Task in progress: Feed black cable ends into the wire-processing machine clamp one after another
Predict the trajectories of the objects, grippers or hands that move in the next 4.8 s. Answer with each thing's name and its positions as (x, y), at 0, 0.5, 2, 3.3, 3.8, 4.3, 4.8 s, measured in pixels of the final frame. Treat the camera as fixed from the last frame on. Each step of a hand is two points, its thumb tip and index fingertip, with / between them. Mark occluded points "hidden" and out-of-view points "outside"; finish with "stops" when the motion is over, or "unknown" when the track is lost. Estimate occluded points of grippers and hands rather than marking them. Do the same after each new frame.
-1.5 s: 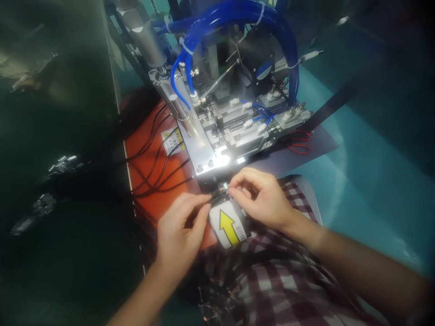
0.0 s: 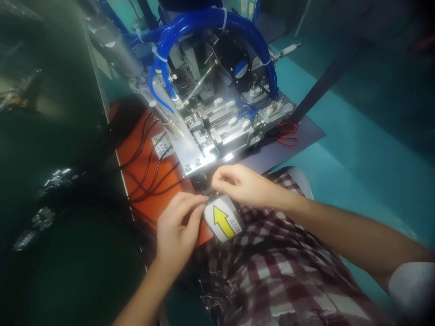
left hand: (201, 206)/(209, 201) (197, 202)/(202, 197) (199, 200)/(204, 197) (197, 201)/(203, 196) (192, 199)/(200, 193) stops
right hand: (216, 185)/(217, 193) (216, 181)/(216, 185) (222, 182)/(223, 186) stops

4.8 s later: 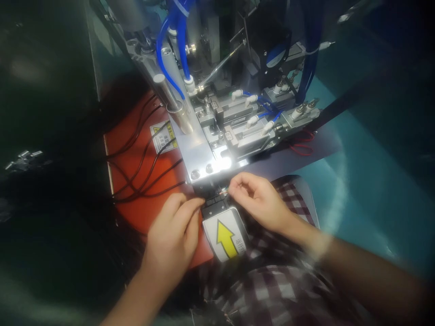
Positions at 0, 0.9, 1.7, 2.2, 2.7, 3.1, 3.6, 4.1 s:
right hand: (233, 191)/(233, 197) (236, 186)/(238, 189) (231, 189)/(232, 195) stops

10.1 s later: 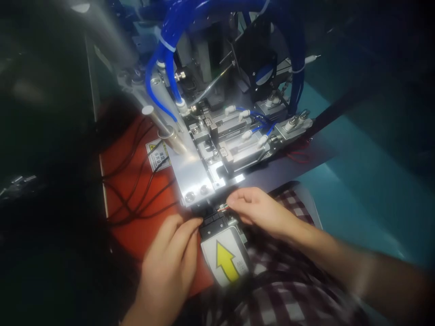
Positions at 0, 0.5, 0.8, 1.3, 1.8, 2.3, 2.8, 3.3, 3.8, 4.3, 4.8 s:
left hand: (193, 229)/(201, 222) (191, 229)/(199, 220) (187, 234)/(196, 223) (191, 229)/(202, 220) (190, 230)/(202, 220) (191, 230)/(201, 222) (187, 232)/(200, 222) (183, 234)/(195, 226) stops
right hand: (226, 201)/(234, 212) (223, 201)/(227, 207) (225, 202)/(228, 213) (226, 199)/(229, 212) (226, 208)/(229, 210) (230, 209)/(235, 210) (226, 203)/(228, 210) (227, 203)/(229, 211) (226, 203)/(230, 213) (228, 207)/(230, 212) (229, 209)/(231, 214)

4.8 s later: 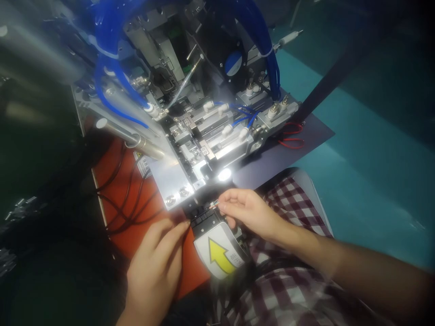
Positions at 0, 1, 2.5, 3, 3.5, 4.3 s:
black cable with stripped end: (193, 221) (192, 221) (164, 251) (159, 256) (157, 262) (163, 255)
left hand: (175, 236)/(186, 226) (175, 236)/(186, 226) (148, 259)/(163, 247) (148, 258)/(161, 248) (145, 260)/(160, 250) (147, 262)/(161, 252)
right hand: (217, 207)/(220, 211) (217, 206)/(221, 207) (214, 204)/(219, 213) (213, 205)/(221, 215) (209, 210)/(221, 217) (258, 217)/(266, 226)

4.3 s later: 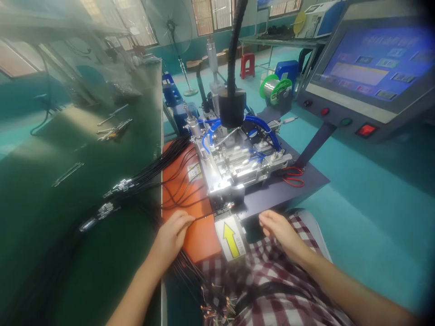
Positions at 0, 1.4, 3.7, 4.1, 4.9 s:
black cable with stripped end: (200, 217) (198, 205) (191, 210) stops
left hand: (188, 223)/(195, 223) (196, 210)/(194, 199) (227, 243)/(234, 238) (233, 233)/(236, 225) (229, 227)/(230, 230)
right hand: (259, 216)/(264, 226) (253, 266)/(266, 274) (240, 236)/(240, 231) (236, 231)/(238, 237) (233, 228)/(233, 227)

